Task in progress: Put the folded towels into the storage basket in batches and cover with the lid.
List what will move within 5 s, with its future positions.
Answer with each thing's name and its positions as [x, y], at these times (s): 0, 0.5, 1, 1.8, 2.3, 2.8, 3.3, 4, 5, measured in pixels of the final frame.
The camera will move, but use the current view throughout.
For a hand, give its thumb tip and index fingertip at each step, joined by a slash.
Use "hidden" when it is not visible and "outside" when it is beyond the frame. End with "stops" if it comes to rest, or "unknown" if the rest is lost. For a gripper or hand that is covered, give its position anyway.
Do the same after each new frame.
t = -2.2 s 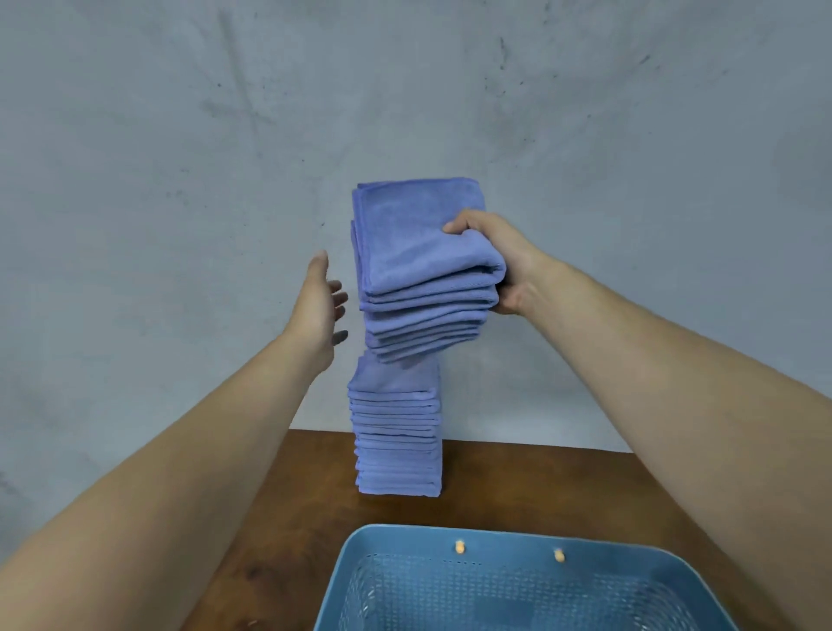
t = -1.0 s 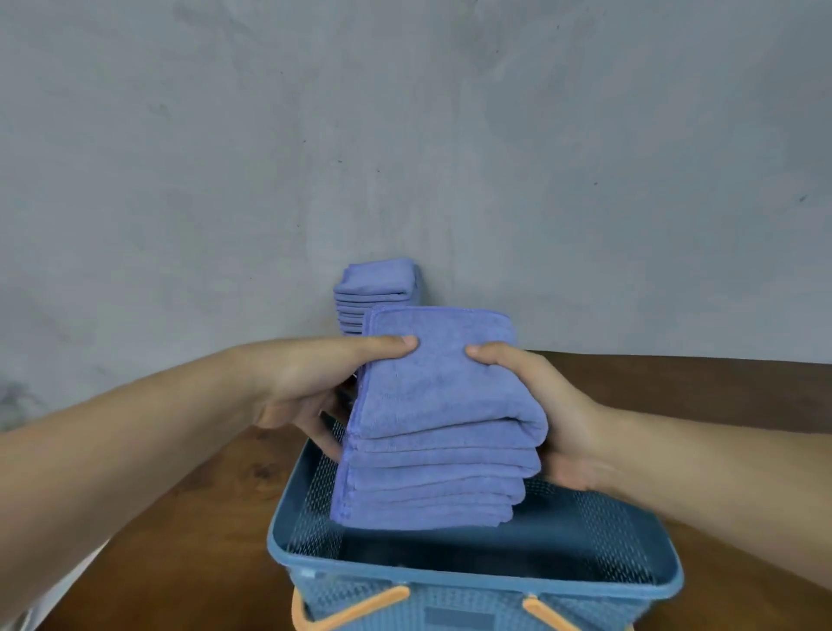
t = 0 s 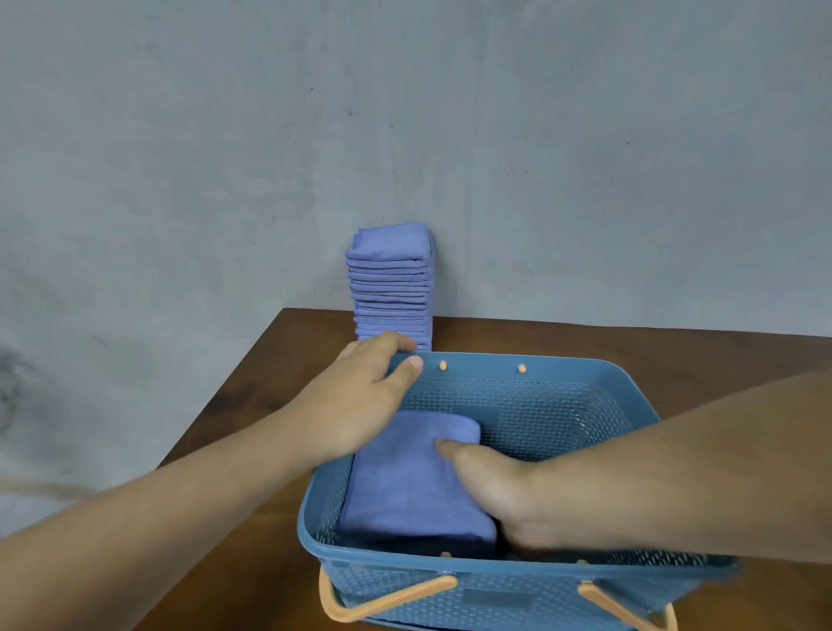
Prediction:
bundle of folded purple towels: [435, 437] [421, 450] stops
bundle of folded purple towels: [391, 256] [391, 256] [391, 256] [390, 250] [389, 231] [495, 146] [642, 123] [576, 441] [549, 496]
left hand: [413, 359]/[416, 347] [416, 346]/[413, 329] [394, 243]/[400, 233] [385, 277]/[394, 253] [353, 223]/[337, 211] [456, 135]/[454, 137] [460, 33]/[552, 94] [536, 408]/[552, 420] [500, 489]/[498, 407]

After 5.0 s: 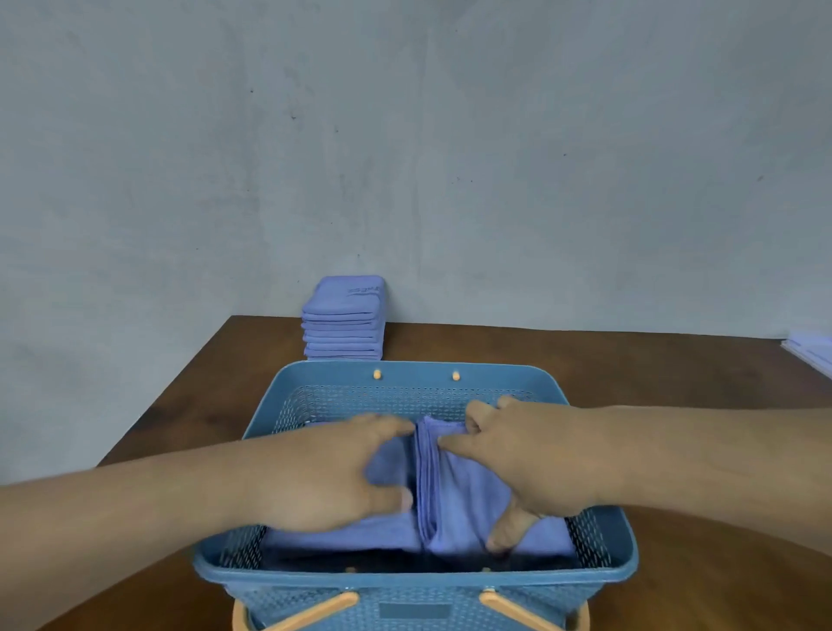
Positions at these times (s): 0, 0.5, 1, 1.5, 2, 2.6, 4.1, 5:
bundle of folded purple towels: [345, 304] [345, 304] [345, 304] [345, 304] [345, 304] [347, 298] [346, 470] [352, 471]
left hand: [417, 498]/[425, 414] [391, 549]/[411, 452] [401, 549]/[451, 544] [397, 491]/[435, 498] [334, 295]/[348, 292] [334, 316]/[339, 305] [321, 415]/[344, 370] [359, 407]/[396, 369]
right hand: [496, 549]/[443, 439] [512, 555]/[431, 432] [510, 553]/[439, 463] [527, 525]/[431, 437] [385, 300]/[395, 305] [355, 297]/[373, 302] [361, 437]/[360, 454] [393, 307]/[398, 321]

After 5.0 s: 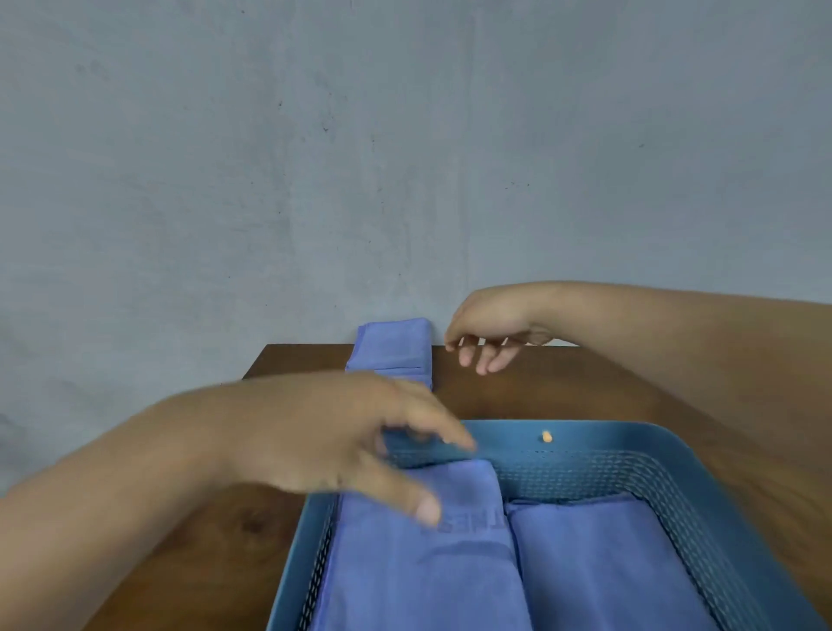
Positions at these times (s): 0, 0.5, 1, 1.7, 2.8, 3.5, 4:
bundle of folded purple towels: [393, 351] [393, 355] [395, 315] [620, 420] [660, 610] [655, 605] [655, 605]
left hand: [443, 499]/[479, 437] [382, 357]/[380, 343] [375, 326]/[349, 314] [553, 364]/[562, 387] [569, 557]/[542, 434] outside/[507, 488] [368, 510]/[351, 423]
right hand: [450, 337]/[454, 352] [393, 341]/[419, 352] [400, 311]/[404, 286] [619, 357]/[589, 355] outside/[553, 502] outside/[509, 509] [654, 495]/[631, 399]

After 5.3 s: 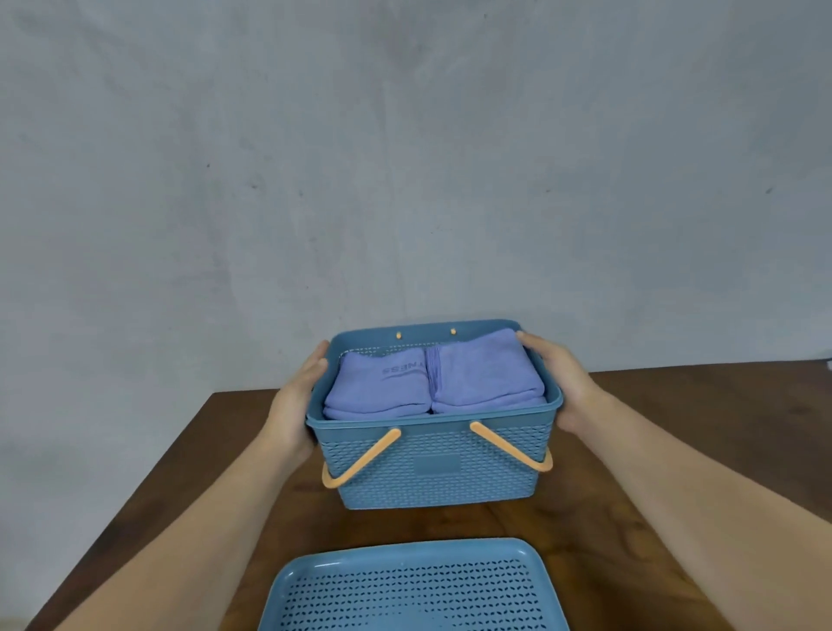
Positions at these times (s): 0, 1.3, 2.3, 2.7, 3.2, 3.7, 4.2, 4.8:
blue basket with orange handles: [434, 429] [438, 454] [438, 454] [438, 454] [438, 454] [438, 454] [434, 455] [291, 425]
blue perforated basket lid: [413, 592] [386, 308] [432, 341] [432, 365] [433, 367] [434, 375] [426, 373] [277, 359]
left hand: [331, 361]/[347, 350] [143, 207]/[196, 217] [306, 371]/[306, 350] [321, 415]/[315, 388] [323, 416]/[319, 385] [322, 430]/[322, 399] [256, 516]/[244, 481] [217, 548]/[210, 529]
right hand: [515, 335]/[491, 353] [623, 156]/[565, 190] [551, 337]/[540, 316] [544, 378]/[536, 349] [536, 405]/[524, 378] [521, 431]/[526, 397] [458, 440]/[466, 370] [286, 407]/[312, 358]

